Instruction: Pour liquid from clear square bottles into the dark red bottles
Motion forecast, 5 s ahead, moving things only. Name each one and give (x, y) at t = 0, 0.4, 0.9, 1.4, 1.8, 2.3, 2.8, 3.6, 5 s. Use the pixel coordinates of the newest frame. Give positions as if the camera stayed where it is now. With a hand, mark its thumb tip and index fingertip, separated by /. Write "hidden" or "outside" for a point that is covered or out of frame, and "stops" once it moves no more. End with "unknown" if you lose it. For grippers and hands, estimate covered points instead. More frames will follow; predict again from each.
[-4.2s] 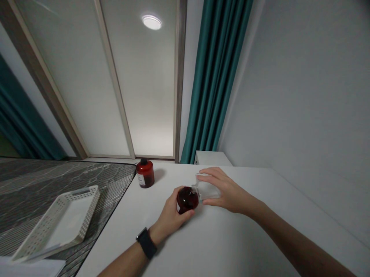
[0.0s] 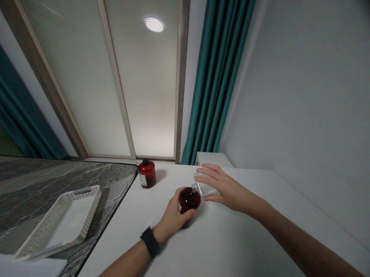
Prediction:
left hand: (193, 210)/(189, 190) (193, 209)/(190, 189) (193, 209)/(190, 189) (192, 210)/(190, 190) (192, 210)/(189, 189) (193, 210)/(190, 189) (193, 211)/(191, 190) (193, 211)/(187, 191) (189, 199)/(188, 186)
right hand: (204, 198)/(193, 180) (205, 198)/(194, 180) (205, 198)/(193, 180) (204, 198)/(192, 181) (205, 197)/(193, 181) (206, 198)/(193, 181) (206, 199)/(195, 181) (207, 197)/(211, 173) (208, 198)/(213, 180)

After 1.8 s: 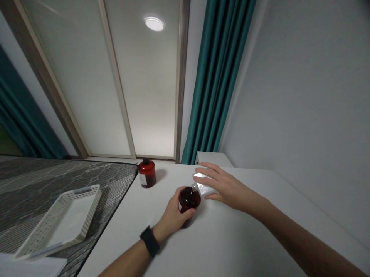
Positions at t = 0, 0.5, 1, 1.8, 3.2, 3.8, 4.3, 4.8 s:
clear square bottle: (206, 184) (206, 184) (207, 186) (209, 187) (209, 192) (193, 169) (189, 170) (177, 169)
left hand: (192, 209)/(189, 189) (193, 209)/(190, 189) (193, 211)/(191, 190) (193, 210)/(187, 190) (189, 199)/(188, 185) (179, 168)/(180, 166) (188, 170)/(187, 165) (175, 169)/(174, 165)
right hand: (205, 197)/(193, 181) (206, 197)/(193, 181) (206, 198)/(195, 181) (207, 196)/(211, 172) (207, 197)/(213, 180) (192, 178)/(195, 160) (189, 178)/(191, 160) (194, 188)/(191, 178)

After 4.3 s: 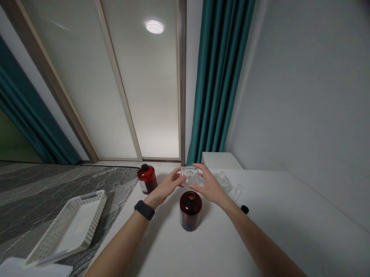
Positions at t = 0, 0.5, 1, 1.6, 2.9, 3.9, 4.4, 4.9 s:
clear square bottle: (190, 175) (178, 174) (177, 172) (186, 163) (195, 168) stops
uncapped dark red bottle: (190, 211) (190, 211) (192, 204) (195, 197) stops
left hand: (188, 177)/(188, 170) (175, 175)/(175, 170) (175, 175)/(173, 168) (183, 166)/(181, 158) (192, 180)/(192, 159) (192, 179)/(194, 159) (192, 179)/(193, 158) (191, 178)/(191, 157)
right hand: (190, 185)/(192, 165) (195, 198)/(192, 185) (192, 214)/(187, 189) (203, 168)/(201, 163) (200, 179)/(200, 160) (201, 180)/(202, 157) stops

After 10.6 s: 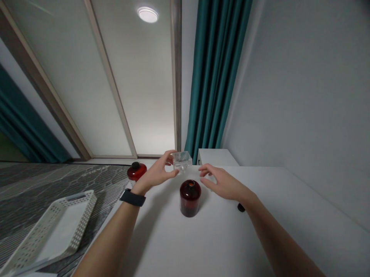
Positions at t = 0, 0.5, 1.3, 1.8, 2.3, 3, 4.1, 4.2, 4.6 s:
clear square bottle: (182, 161) (180, 158) (182, 157) (186, 158) (190, 157) (192, 157) (193, 161) stops
uncapped dark red bottle: (190, 198) (191, 197) (193, 189) stops
left hand: (179, 170)/(179, 152) (179, 166)/(175, 150) (180, 165)/(177, 148) (182, 169)/(181, 147) (187, 170)/(185, 144) (187, 168)/(187, 146) (187, 173)/(188, 150) stops
right hand: (201, 179)/(197, 172) (193, 205)/(186, 184) (196, 195)/(193, 168) (198, 162)/(196, 153) (197, 162)/(195, 151) (197, 165)/(199, 150) (198, 170)/(200, 149) stops

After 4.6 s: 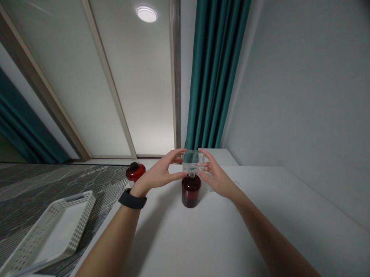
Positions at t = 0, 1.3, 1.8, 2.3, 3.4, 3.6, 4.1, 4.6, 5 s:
left hand: (187, 174)/(188, 151) (187, 177)/(189, 153) (186, 178)/(189, 154) (186, 179)/(189, 155) (186, 172)/(186, 150) (187, 173)/(186, 153) (184, 161)/(183, 154) (188, 162)/(190, 157) (191, 178)/(190, 152)

